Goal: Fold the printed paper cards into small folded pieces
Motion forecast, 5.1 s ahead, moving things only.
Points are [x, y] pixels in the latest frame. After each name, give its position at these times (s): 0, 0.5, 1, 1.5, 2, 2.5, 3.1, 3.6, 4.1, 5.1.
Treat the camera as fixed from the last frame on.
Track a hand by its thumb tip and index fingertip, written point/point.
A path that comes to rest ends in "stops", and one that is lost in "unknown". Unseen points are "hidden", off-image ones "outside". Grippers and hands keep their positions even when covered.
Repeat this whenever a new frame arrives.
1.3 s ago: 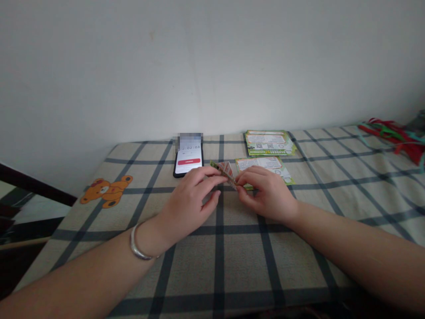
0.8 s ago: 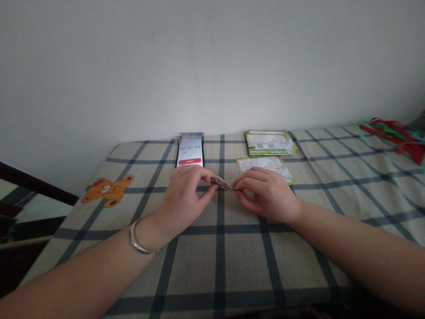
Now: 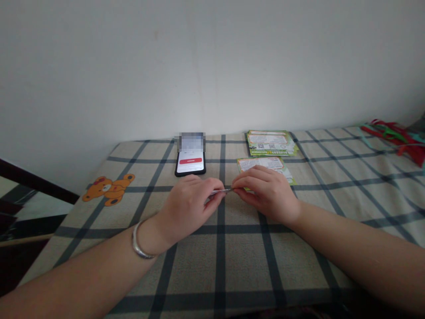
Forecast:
right hand: [237, 192]/[233, 190] [237, 190]/[237, 188] [237, 189]/[233, 185] [236, 190]/[233, 188] [236, 186]/[237, 183] [236, 187]/[235, 185] [237, 188]/[236, 189] [237, 188]/[237, 188] [237, 188]/[236, 188] [237, 187]/[237, 181]

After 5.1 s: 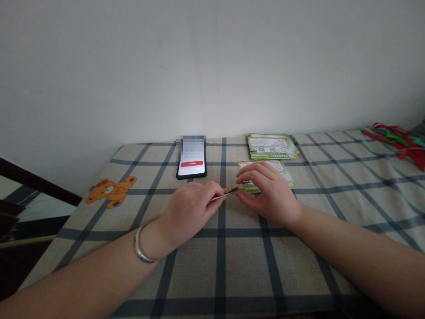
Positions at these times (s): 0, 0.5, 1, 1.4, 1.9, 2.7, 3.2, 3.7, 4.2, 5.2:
folded printed paper card: [226, 194] [226, 191] [226, 186] [225, 193] [228, 198] [230, 199] [233, 200] [232, 198] [232, 196] [230, 191]
left hand: [223, 195]/[219, 197] [224, 195]/[222, 195] [217, 191]/[219, 194] [222, 195]/[225, 193] [224, 199]/[224, 201] [225, 199]/[226, 201] [229, 203]/[229, 203] [228, 201]/[228, 200] [227, 198]/[228, 198] [224, 194]/[222, 195]
right hand: [237, 191]/[237, 185] [238, 191]/[236, 193] [242, 187]/[240, 188] [239, 192]/[239, 194] [235, 201]/[233, 201] [236, 200]/[235, 202] [240, 200]/[238, 201] [241, 200]/[239, 200] [243, 198]/[240, 197] [244, 189]/[243, 190]

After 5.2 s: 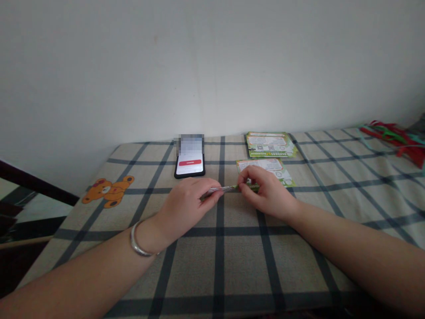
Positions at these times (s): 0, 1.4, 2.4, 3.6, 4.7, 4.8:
folded printed paper card: [228, 189] [224, 190] [222, 191] [224, 186] [223, 194] [222, 195]
left hand: [221, 192]/[219, 193] [213, 189]/[225, 181] [215, 188]/[222, 188] [214, 187]/[221, 186] [221, 195]/[223, 196] [222, 195]/[224, 197]
right hand: [241, 187]/[241, 187] [233, 192]/[225, 179] [232, 204]/[230, 194] [235, 189]/[235, 190] [232, 195]/[230, 196] [232, 195]/[230, 197]

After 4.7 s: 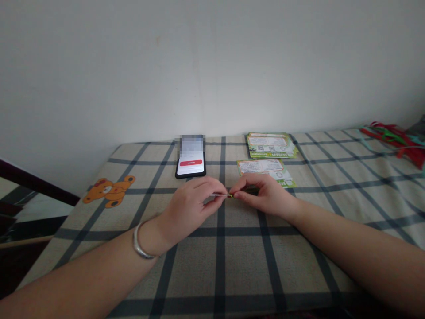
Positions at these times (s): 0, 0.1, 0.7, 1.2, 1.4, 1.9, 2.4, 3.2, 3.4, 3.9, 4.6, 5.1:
folded printed paper card: [225, 195] [224, 196] [224, 197] [225, 199] [225, 198] [224, 197] [223, 194] [224, 184] [225, 186] [227, 186] stops
left hand: [223, 195]/[226, 197] [224, 196]/[226, 198] [226, 197]/[227, 200] [226, 199]/[228, 204] [226, 199]/[227, 203] [224, 198]/[226, 202] [224, 195]/[226, 198] [213, 183]/[221, 175] [214, 183]/[224, 176] [224, 195]/[229, 175] [226, 197]/[227, 174] [226, 196]/[226, 176]
right hand: [235, 195]/[232, 197] [235, 195]/[233, 198] [235, 197]/[235, 199] [238, 203]/[235, 202] [238, 203]/[236, 202] [239, 200]/[236, 199] [240, 197]/[238, 197] [243, 184]/[242, 186] [242, 181]/[244, 183] [243, 178]/[244, 180] [233, 191]/[232, 180] [234, 193]/[230, 179]

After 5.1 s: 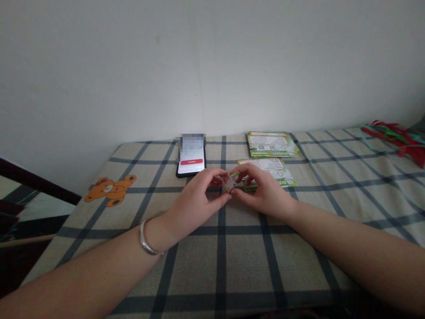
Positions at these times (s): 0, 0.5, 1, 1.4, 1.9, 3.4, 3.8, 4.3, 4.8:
folded printed paper card: [229, 183] [230, 183] [229, 185] [229, 188] [228, 192] [225, 194] stops
left hand: [227, 195]/[227, 175] [226, 191]/[229, 173] [223, 190]/[229, 174] [221, 190]/[230, 176] [222, 192]/[230, 182] [215, 193]/[217, 194] [214, 192]/[216, 194] [214, 193]/[216, 194] [211, 194]/[213, 196]
right hand: [235, 192]/[231, 178] [237, 188]/[230, 176] [240, 186]/[231, 176] [241, 186]/[232, 179] [243, 188]/[231, 185] [239, 197]/[229, 196] [237, 201]/[227, 197] [236, 203]/[225, 200] [236, 202]/[223, 202]

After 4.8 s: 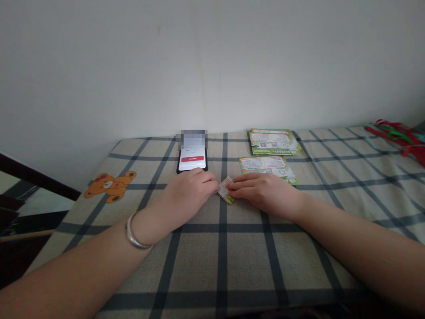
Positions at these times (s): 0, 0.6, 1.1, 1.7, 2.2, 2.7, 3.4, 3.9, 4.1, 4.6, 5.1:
left hand: [213, 190]/[215, 192] [206, 196]/[215, 193] [216, 197]/[223, 189] [220, 199]/[227, 184] [212, 196]/[225, 190] [218, 191]/[220, 190] [220, 187]/[221, 186] [222, 185]/[222, 183] [222, 183]/[222, 181] [219, 184]/[221, 185] [217, 186]/[224, 185]
right hand: [240, 198]/[227, 198] [240, 199]/[228, 198] [243, 199]/[237, 200] [246, 195]/[240, 196] [244, 197]/[237, 192] [242, 195]/[239, 191] [245, 191]/[234, 183] [241, 187]/[233, 181] [239, 191]/[230, 181] [237, 197]/[228, 188] [239, 199]/[228, 194]

